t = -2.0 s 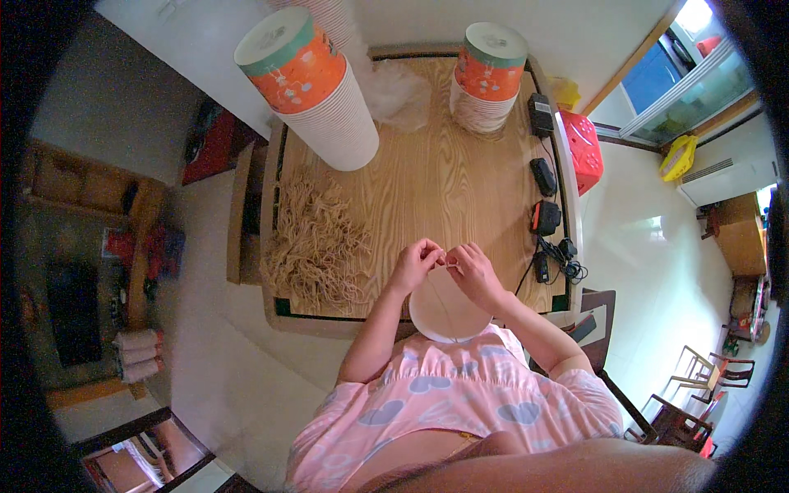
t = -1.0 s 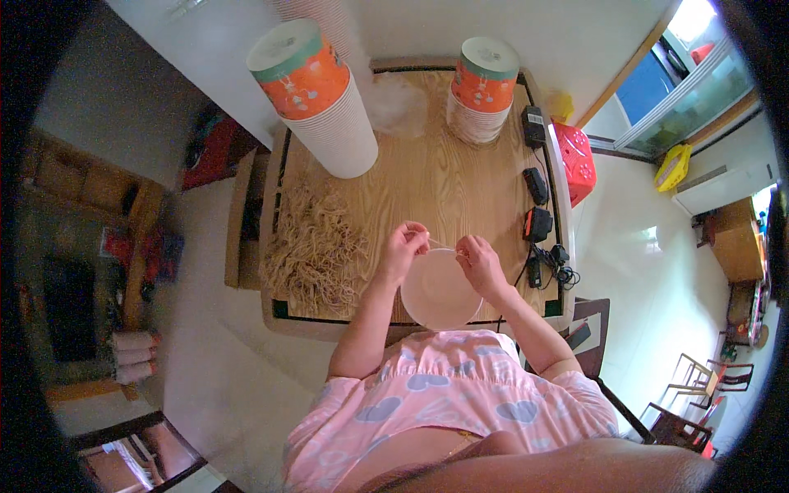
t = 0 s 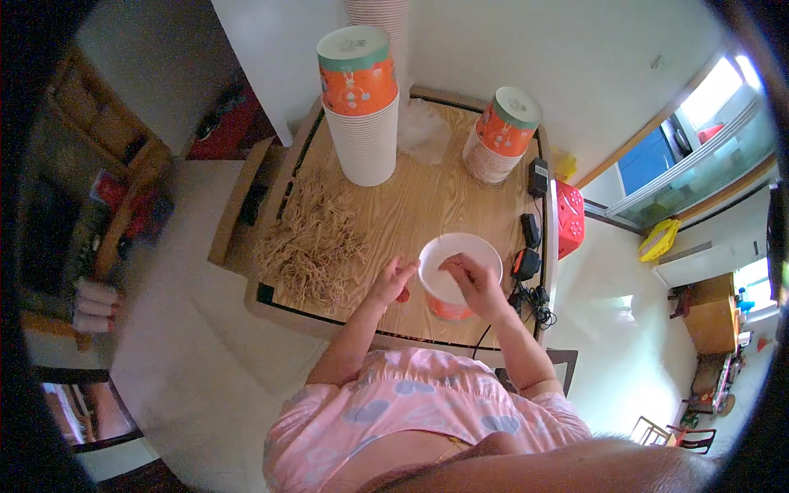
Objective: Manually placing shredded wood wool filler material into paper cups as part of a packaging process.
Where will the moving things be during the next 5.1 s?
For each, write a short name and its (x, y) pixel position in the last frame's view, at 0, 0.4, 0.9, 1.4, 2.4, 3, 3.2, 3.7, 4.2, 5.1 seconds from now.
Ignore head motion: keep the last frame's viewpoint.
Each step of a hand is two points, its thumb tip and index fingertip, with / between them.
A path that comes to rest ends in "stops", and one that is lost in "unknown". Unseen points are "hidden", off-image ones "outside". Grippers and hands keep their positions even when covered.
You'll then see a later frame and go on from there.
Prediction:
orange and green paper bucket: (459, 275) (456, 260) (441, 270) (452, 249) (504, 89) (490, 102) (487, 105) (483, 107) stops
piece of brown twine: (440, 266) (451, 252) (493, 258) (495, 241) hidden hidden hidden hidden hidden hidden
left hand: (417, 263)/(404, 255) (450, 289)/(441, 295) (411, 271)/(410, 249) (428, 254)/(426, 228) (413, 245)/(402, 226) stops
right hand: (451, 266)/(445, 267) (461, 274)/(452, 278) (503, 252)/(500, 247) (508, 248)/(506, 228) (566, 114)/(563, 98) (548, 126)/(545, 111) (545, 128)/(542, 113) (540, 129)/(537, 114) (538, 130)/(534, 114) (534, 136)/(533, 117)

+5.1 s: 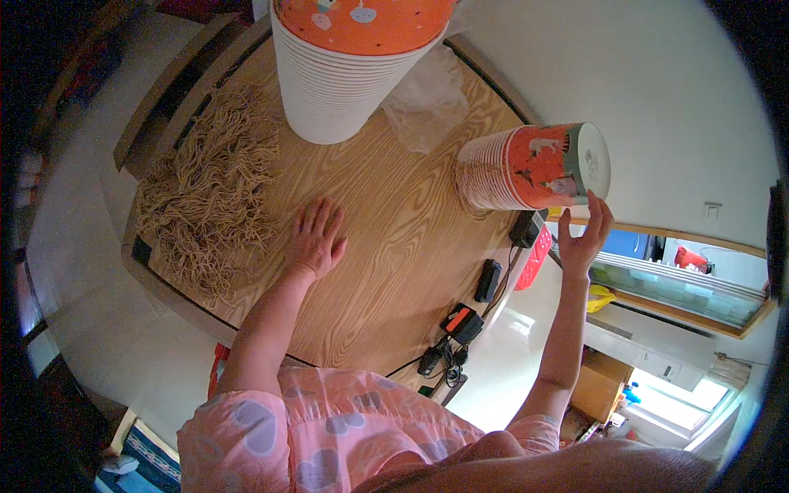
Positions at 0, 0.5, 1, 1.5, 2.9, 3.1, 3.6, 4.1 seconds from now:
orange and green paper bucket: (361, 22) (361, 22) (361, 22) outside outside outside outside (354, 295)
left hand: (342, 242)/(339, 209) (342, 239)/(338, 208) (351, 231)/(347, 202) (300, 4)/(296, 7) outside outside outside (217, 228)/(218, 226)
right hand: (572, 211)/(590, 194) (559, 213)/(585, 195) (569, 216)/(586, 195) (446, 70)/(443, 67) (475, 29)/(465, 37) (475, 12)/(466, 18) (629, 152)/(611, 104) (366, 340)/(368, 336)

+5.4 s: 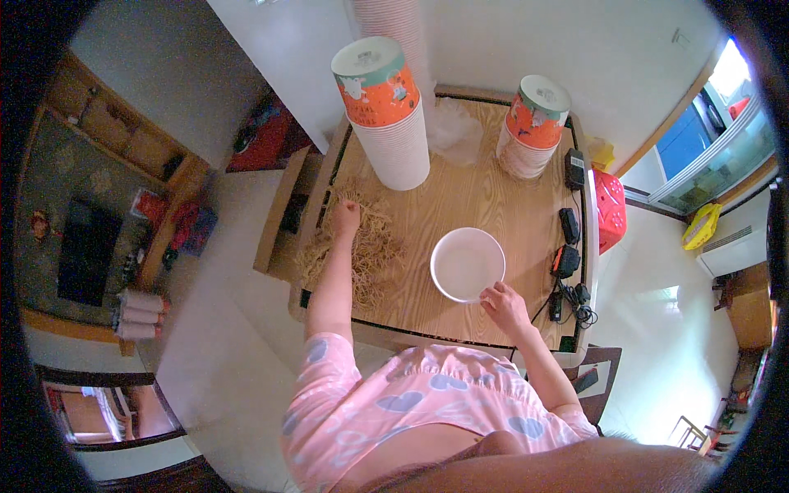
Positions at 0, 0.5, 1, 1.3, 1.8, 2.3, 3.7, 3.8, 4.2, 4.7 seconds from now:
piece of brown twine: (349, 207) (370, 236) (444, 310) (446, 318) (458, 306) (461, 305) (459, 303) (462, 302) (474, 280) (486, 255)
left hand: (357, 205)/(354, 207) (379, 216)/(377, 217) (439, 312)/(436, 311) (442, 325)/(439, 321) (429, 319)/(429, 306) (462, 309)/(460, 298) (456, 305)/(456, 303) (458, 304)/(457, 301) (475, 278)/(474, 277) (484, 255)/(481, 257)
right hand: (486, 305)/(486, 299) (455, 305)/(451, 299) (453, 306)/(448, 314) (456, 305)/(451, 310) (463, 301)/(461, 302) (465, 305)/(463, 306) (470, 307)/(470, 304) (471, 304)/(472, 302) (488, 281)/(488, 282) (501, 256)/(496, 253)

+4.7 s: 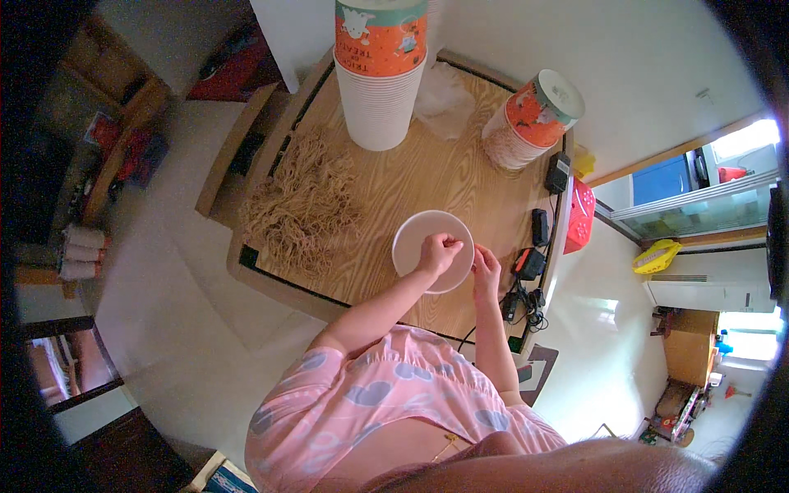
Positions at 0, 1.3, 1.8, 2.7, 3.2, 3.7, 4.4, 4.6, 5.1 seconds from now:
orange and green paper bucket: (433, 251) (430, 252) (429, 252) (435, 304) stops
piece of brown twine: (461, 244) (463, 246) (465, 246) (445, 267) (451, 260) stops
left hand: (460, 244)/(455, 245) (461, 244)/(457, 244) (461, 243)/(457, 244) (433, 270)/(432, 261) (444, 261)/(443, 258) stops
right hand: (477, 250)/(472, 245) (473, 247)/(467, 243) (472, 245)/(467, 242) (462, 255)/(464, 253) (459, 264)/(463, 259) (453, 273)/(456, 269) (457, 263)/(462, 263) stops

